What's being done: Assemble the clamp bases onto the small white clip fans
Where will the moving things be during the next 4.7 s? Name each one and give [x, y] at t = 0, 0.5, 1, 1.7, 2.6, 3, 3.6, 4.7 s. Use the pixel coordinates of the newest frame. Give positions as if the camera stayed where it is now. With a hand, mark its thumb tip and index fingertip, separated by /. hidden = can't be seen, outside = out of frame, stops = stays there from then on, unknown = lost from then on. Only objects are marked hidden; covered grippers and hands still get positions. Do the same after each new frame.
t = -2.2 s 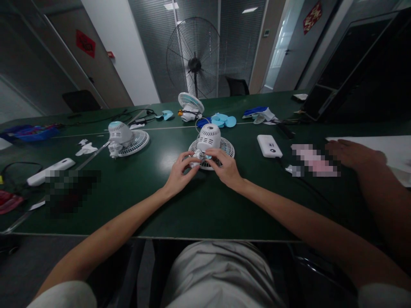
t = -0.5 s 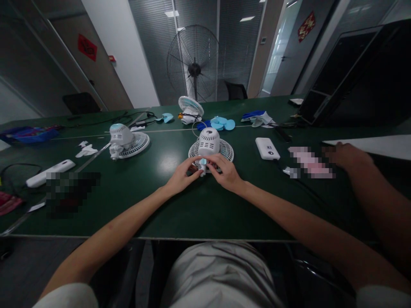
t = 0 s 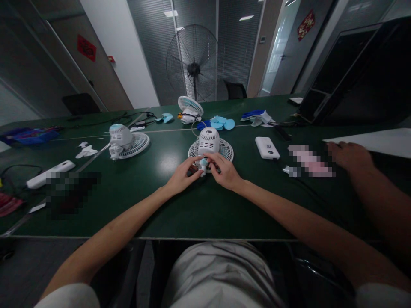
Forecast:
right hand: [213, 165]/[203, 155] [216, 163]/[205, 158] [215, 164]/[206, 159] [213, 164]/[204, 159] [207, 163]/[206, 162] [207, 165]/[205, 162] [206, 167]/[207, 165] [207, 170]/[203, 162]

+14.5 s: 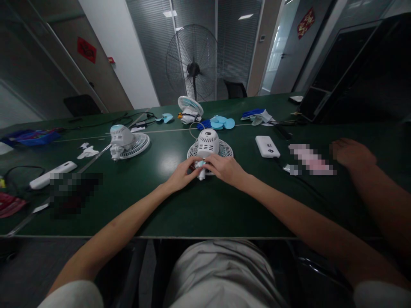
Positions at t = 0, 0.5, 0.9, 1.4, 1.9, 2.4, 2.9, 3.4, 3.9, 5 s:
white clip fan head with open motor top: [209, 148] [209, 148] [209, 148] [209, 148] [210, 148] [208, 145] [175, 128] stops
white clip fan head with blue motor cap: [127, 142] [127, 142] [127, 142] [127, 142] [127, 142] [127, 142] [127, 142] [128, 142] [129, 141] [138, 145]
small light blue knob: [201, 163] [201, 164] [201, 164] [199, 163] [200, 163] [195, 153] [169, 133] stops
left hand: [202, 169]/[204, 162] [202, 169]/[204, 162] [201, 169]/[203, 162] [201, 168]/[203, 162] [201, 168]/[204, 161] [198, 158]/[197, 153] [172, 136]/[170, 133] [123, 153]/[112, 143] [125, 151]/[120, 143] [139, 154]/[132, 148]
right hand: [205, 167]/[204, 164] [206, 167]/[204, 162] [206, 167]/[203, 161] [203, 164]/[204, 162] [203, 163]/[205, 165] [213, 160]/[216, 166] [211, 164]/[215, 171] [210, 167]/[215, 173] stops

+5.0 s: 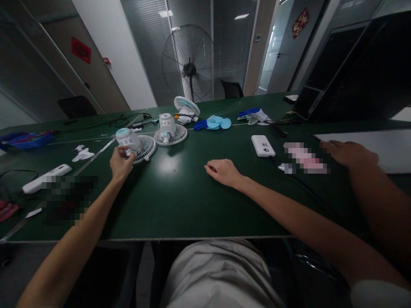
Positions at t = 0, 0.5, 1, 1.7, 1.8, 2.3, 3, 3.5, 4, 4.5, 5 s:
white clip fan head with blue motor cap: [134, 146] [172, 160] [216, 154] stops
small white clamp connector: hidden [172, 194] [172, 194] [194, 192] [190, 188] [187, 170] [192, 169] [193, 167] stops
left hand: [135, 155]/[128, 150] [172, 176]/[168, 168] [206, 168]/[206, 160] [195, 197]/[197, 190] [193, 193]/[196, 186] [194, 172]/[193, 166] [199, 172]/[194, 166] [198, 171]/[197, 164] stops
right hand: [207, 168]/[210, 173] [194, 193]/[187, 180] [201, 191]/[204, 182] [202, 187]/[202, 183] [203, 185]/[202, 182] [212, 166]/[206, 162] [206, 170]/[202, 164] [207, 172]/[204, 167] [208, 171]/[203, 166] [206, 171]/[201, 166] [204, 171]/[202, 168]

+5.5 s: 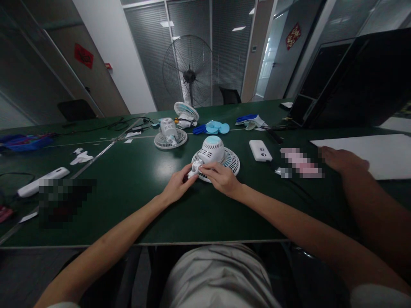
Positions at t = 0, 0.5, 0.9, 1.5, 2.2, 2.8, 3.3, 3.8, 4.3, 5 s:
white clip fan head with blue motor cap: [215, 157] [215, 157] [215, 157] [214, 157] [211, 155] [199, 155] [199, 155] [204, 154] stops
small white clamp connector: [194, 170] [195, 170] [199, 173] [206, 175] [205, 175] [199, 175] stops
left hand: [197, 176]/[197, 165] [197, 175]/[198, 165] [199, 174]/[199, 174] [208, 177]/[210, 168] [208, 175]/[210, 168] [201, 174]/[202, 167] [202, 176]/[204, 167] stops
right hand: [207, 174]/[198, 170] [206, 172]/[200, 167] [210, 173]/[201, 170] [215, 174]/[212, 173] [212, 176]/[211, 171] [204, 172]/[202, 169] [205, 169]/[206, 175] [206, 169]/[208, 178] [206, 167]/[208, 180] [206, 177]/[206, 173]

